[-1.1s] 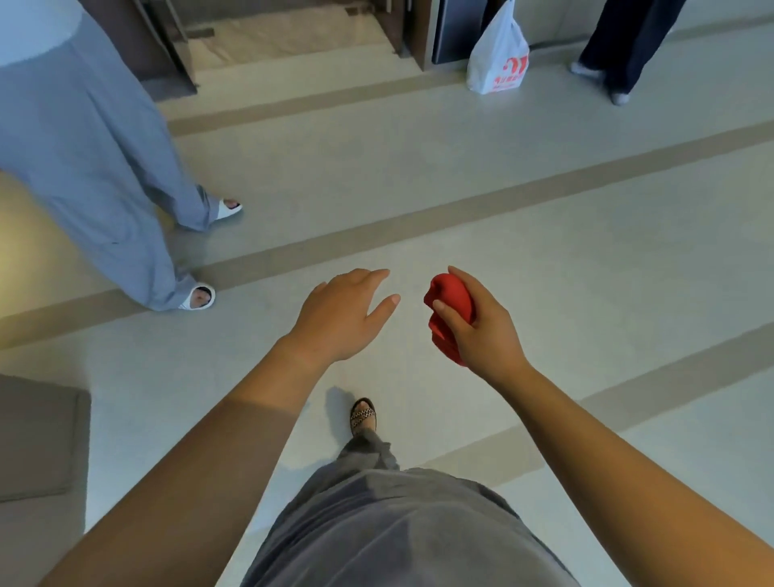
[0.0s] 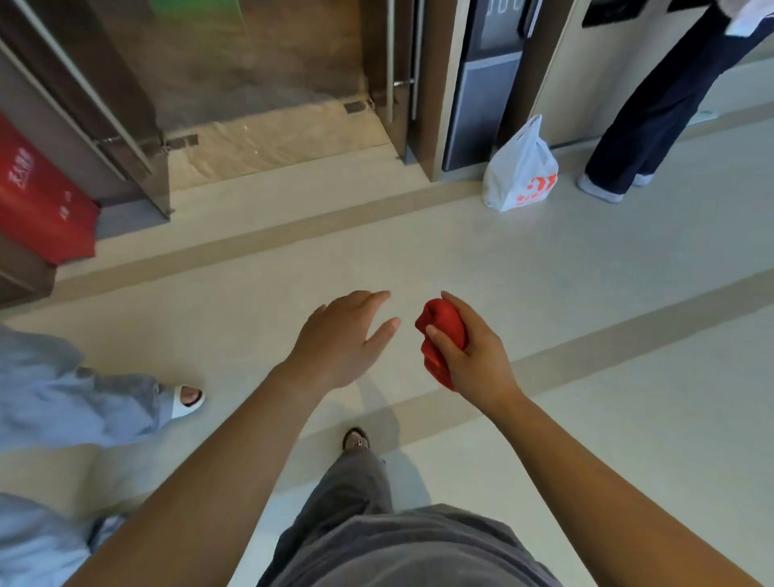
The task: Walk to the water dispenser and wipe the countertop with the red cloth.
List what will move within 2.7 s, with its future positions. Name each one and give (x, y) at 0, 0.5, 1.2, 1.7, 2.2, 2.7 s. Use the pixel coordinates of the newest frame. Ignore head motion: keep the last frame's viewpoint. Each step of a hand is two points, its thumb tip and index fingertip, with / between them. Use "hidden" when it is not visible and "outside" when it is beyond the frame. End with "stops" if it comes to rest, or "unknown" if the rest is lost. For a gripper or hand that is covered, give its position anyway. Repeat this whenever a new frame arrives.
red cloth: (441, 340) (457, 132) outside outside outside outside
left hand: (395, 317)/(388, 288) (428, 102)/(425, 97) outside outside outside outside
right hand: (431, 324)/(444, 289) (454, 116)/(467, 101) outside outside outside outside

